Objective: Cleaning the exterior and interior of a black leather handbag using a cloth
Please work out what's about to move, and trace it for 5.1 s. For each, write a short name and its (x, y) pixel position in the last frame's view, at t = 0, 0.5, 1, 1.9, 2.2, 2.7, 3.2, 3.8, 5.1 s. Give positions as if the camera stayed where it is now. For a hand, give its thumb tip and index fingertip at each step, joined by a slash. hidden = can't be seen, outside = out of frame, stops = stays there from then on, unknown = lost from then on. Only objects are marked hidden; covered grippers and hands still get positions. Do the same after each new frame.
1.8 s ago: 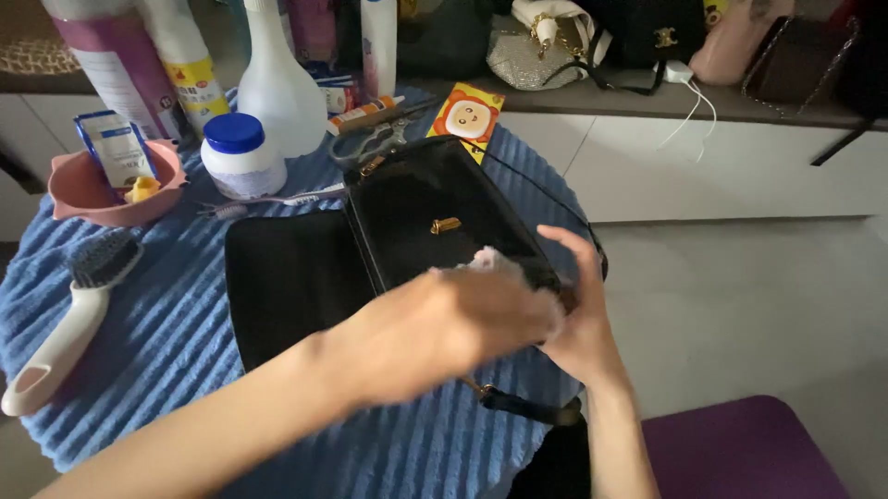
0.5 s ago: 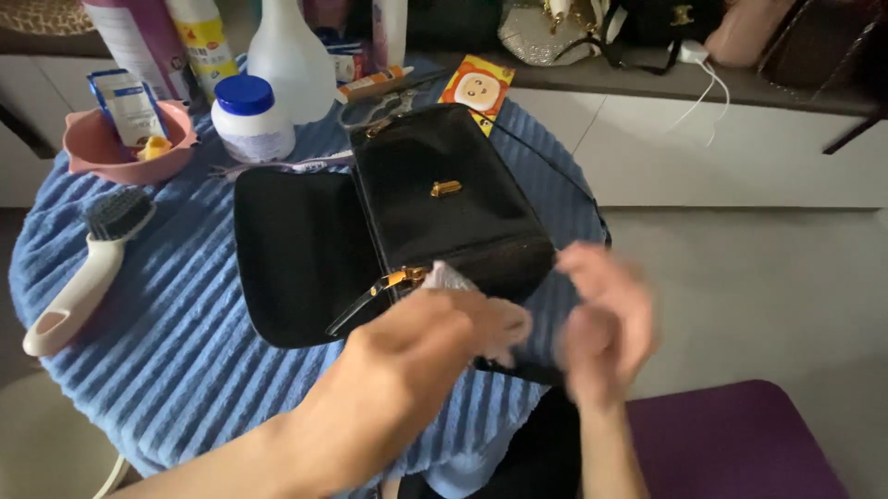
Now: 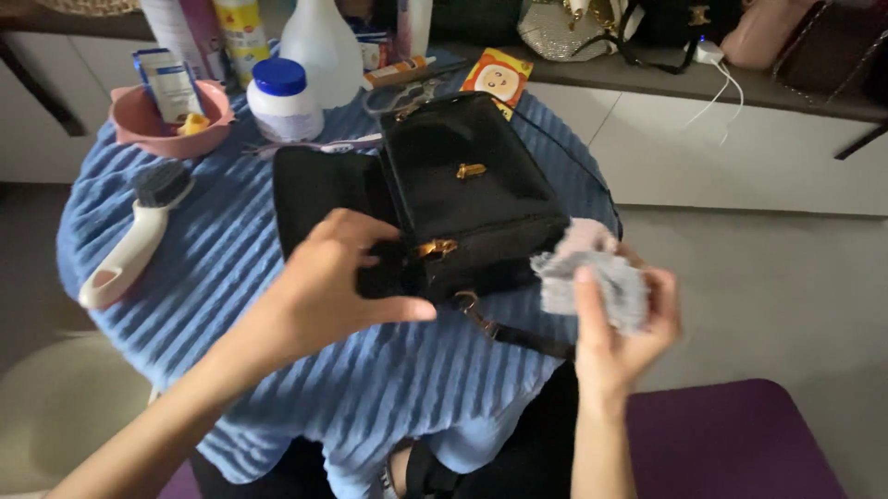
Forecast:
black leather handbag: (465, 191) (482, 178) (469, 172) (469, 181) (469, 181) (470, 179) (453, 172) (480, 193) (513, 196)
small pink-grey cloth: (590, 277) (508, 293) (491, 255) (468, 263) (455, 270) (435, 296) (556, 301) (583, 261) (588, 286)
left hand: (425, 318)/(396, 236) (486, 221)/(487, 219) (423, 186)/(433, 171) (419, 224)/(442, 205) (424, 218)/(449, 206) (422, 215)/(435, 207) (395, 179)/(417, 170) (458, 207)/(474, 169) (462, 281)/(478, 202)
right hand: (587, 272)/(619, 279) (477, 274)/(479, 260) (494, 245)/(477, 230) (474, 254)/(457, 222) (452, 259)/(455, 224) (441, 277)/(422, 256) (538, 293)/(531, 278) (560, 252)/(569, 214) (563, 254)/(586, 235)

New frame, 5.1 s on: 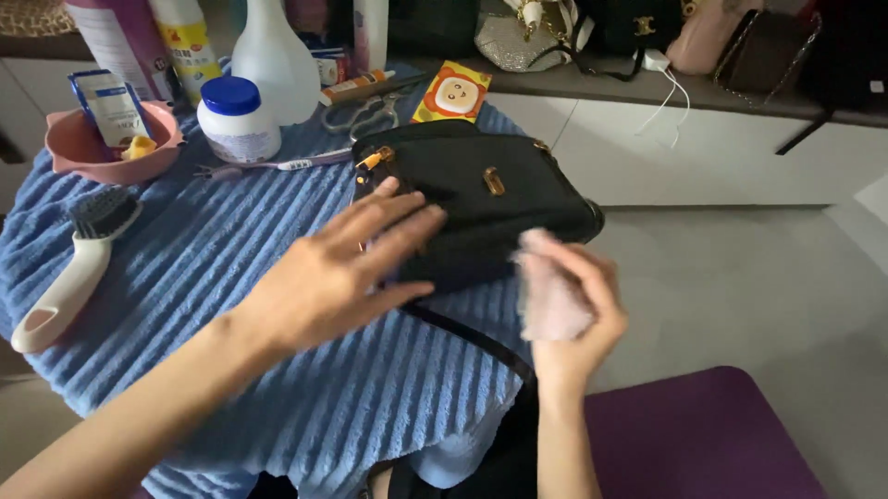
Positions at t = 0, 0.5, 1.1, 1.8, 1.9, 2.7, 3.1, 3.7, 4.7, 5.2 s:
small pink-grey cloth: (551, 291) (417, 230) (502, 205) (533, 235) (435, 248) (454, 216) (420, 304) (412, 256) (431, 299) (442, 315)
left hand: (428, 293)/(438, 214) (386, 216)/(385, 157) (380, 196)/(388, 163) (388, 209)/(384, 169) (387, 204)/(385, 169) (373, 181)/(377, 163) (370, 185)/(376, 164) (365, 181)/(374, 159) (363, 181)/(373, 160) (369, 187)/(375, 163)
right hand: (525, 260)/(545, 241) (403, 222)/(396, 188) (508, 200)/(500, 175) (541, 215)/(543, 197) (439, 217)/(444, 201) (446, 192)/(438, 172) (391, 296)/(378, 294) (390, 235)/(366, 237) (405, 288)/(387, 293) (418, 308)/(397, 321)

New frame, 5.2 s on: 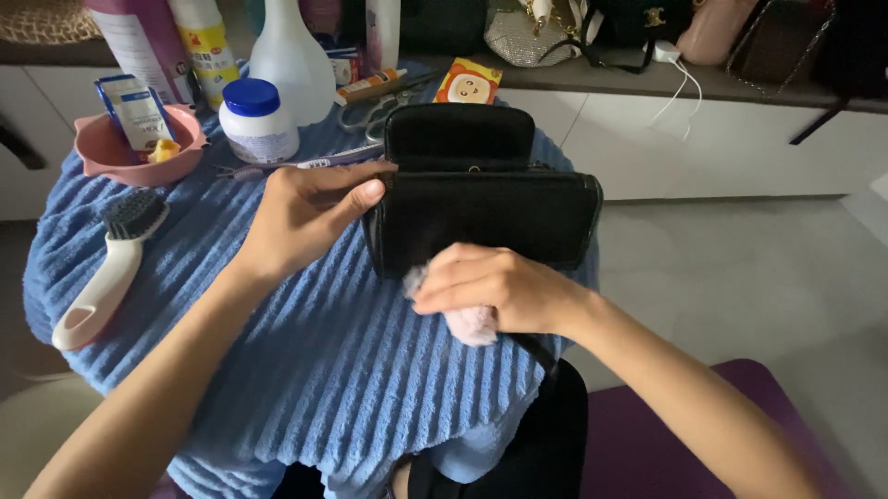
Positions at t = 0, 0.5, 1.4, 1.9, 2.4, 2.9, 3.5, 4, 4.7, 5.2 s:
black leather handbag: (483, 211) (480, 209) (477, 201) (473, 198) (483, 203) (481, 210) (478, 215) (480, 216) (477, 200) (482, 190)
small pink-grey cloth: (461, 310) (451, 297) (545, 223) (494, 226) (408, 249) (460, 263) (628, 257) (517, 256) (431, 250) (419, 250)
left hand: (388, 185)/(393, 161) (383, 175)/(388, 151) (379, 172)/(387, 150) (382, 173)/(388, 153) (363, 174)/(376, 156) (380, 188)/(392, 170) (386, 184)/(396, 164) (385, 188)/(397, 168) (383, 190)/(383, 152) (374, 175)/(375, 146)
right hand: (437, 304)/(417, 317) (431, 296)/(413, 294) (542, 202)/(538, 190) (505, 212)/(483, 196) (390, 236)/(368, 226) (452, 243)/(428, 233) (625, 227)/(640, 202) (527, 236)/(515, 207) (417, 223)/(391, 211) (416, 230)/(377, 198)

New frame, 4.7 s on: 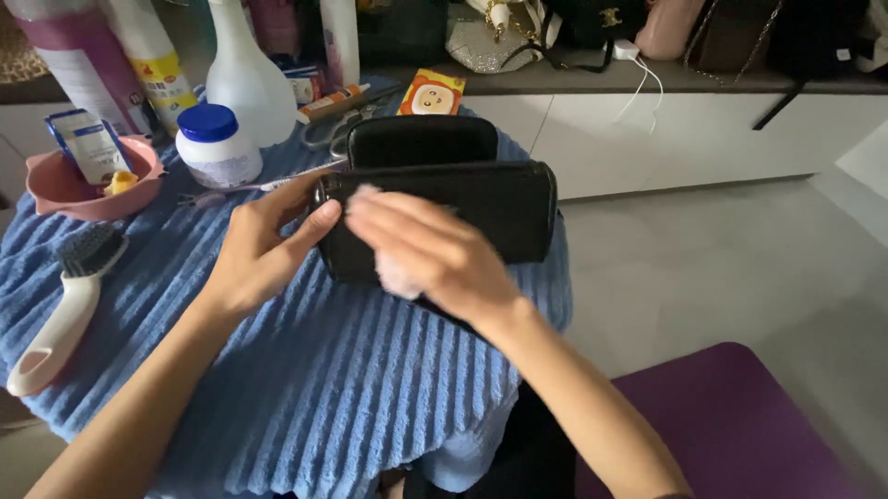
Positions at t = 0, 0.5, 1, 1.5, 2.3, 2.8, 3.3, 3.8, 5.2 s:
small pink-grey cloth: (393, 261) (381, 262) (461, 237) (516, 236) (435, 266) (491, 238) (459, 216) (560, 217) (564, 185)
right hand: (377, 236)/(349, 225) (378, 242)/(333, 214) (475, 215)/(459, 175) (529, 228)/(527, 167) (459, 261)/(430, 190) (453, 213)/(461, 187) (455, 206)/(443, 194) (558, 204)/(548, 212) (550, 170)/(547, 163)

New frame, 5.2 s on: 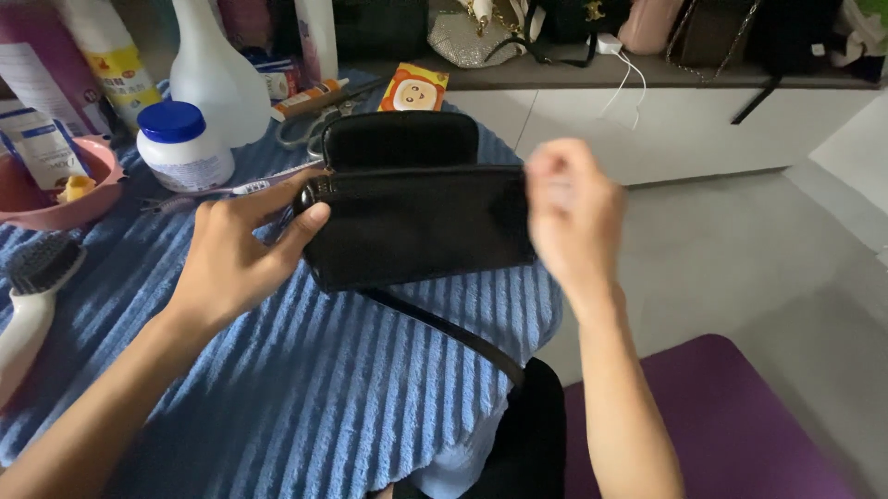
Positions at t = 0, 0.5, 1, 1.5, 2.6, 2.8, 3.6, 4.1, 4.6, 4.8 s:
black leather handbag: (419, 215) (424, 205) (418, 192) (418, 198) (419, 167) (418, 166) (415, 194) (416, 195) (413, 187) (414, 185)
small pink-grey cloth: (552, 187) (592, 240) (548, 169) (508, 158) (419, 239) (350, 280) (498, 209) (461, 226) (304, 194) (342, 304)
left hand: (331, 204)/(329, 169) (329, 186)/(326, 158) (323, 172)/(318, 145) (325, 179)/(321, 152) (306, 136)/(303, 190) (309, 142)/(297, 194) (314, 177)/(317, 151) (310, 165)/(319, 149) (301, 156)/(323, 153) (305, 155)/(324, 151)
right hand: (537, 171)/(535, 165) (610, 202)/(605, 193) (527, 133)/(533, 129) (510, 146)/(501, 150) (406, 219)/(406, 216) (338, 275)/(322, 267) (499, 167)/(498, 152) (437, 193)/(421, 182) (305, 215)/(283, 221) (360, 302)/(342, 316)

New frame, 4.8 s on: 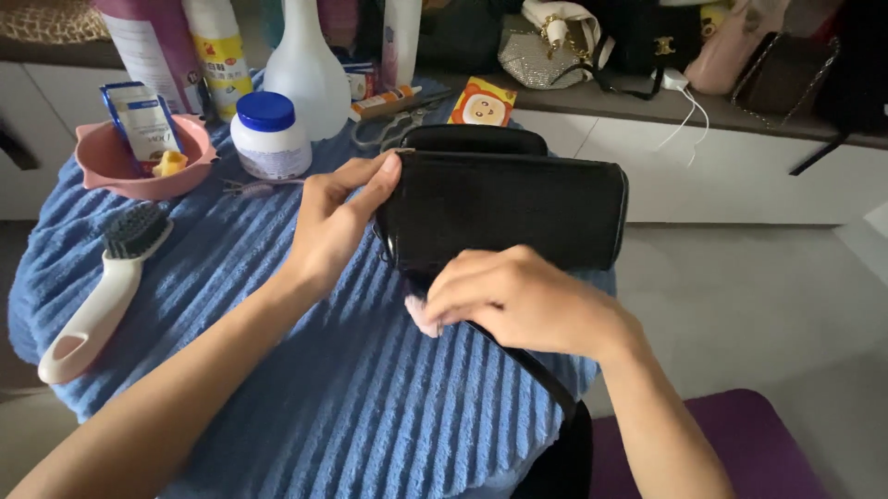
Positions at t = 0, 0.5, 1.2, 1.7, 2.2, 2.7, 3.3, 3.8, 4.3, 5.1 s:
black leather handbag: (499, 205) (502, 213) (499, 213) (498, 213) (503, 215) (507, 214) (509, 224) (506, 214) stops
small pink-grey cloth: (423, 315) (416, 203) (477, 195) (495, 224) (465, 235) (434, 303) (409, 294) (393, 364) (414, 359) (425, 236)
left hand: (403, 163)/(415, 161) (396, 174)/(421, 180) (399, 174)/(420, 156) (406, 165)/(416, 153) (408, 171)/(418, 161) (413, 170)/(423, 160) (413, 176)/(425, 163) (402, 165)/(414, 161) (403, 168)/(416, 166) (403, 168)/(415, 188)
right hand: (440, 315)/(423, 326) (421, 216)/(403, 218) (416, 185)/(422, 151) (479, 152)/(473, 180) (437, 165)/(425, 142) (470, 294)/(433, 326) (447, 294)/(413, 323) (445, 346)/(407, 399) (451, 323)/(410, 376) (451, 262)/(415, 266)

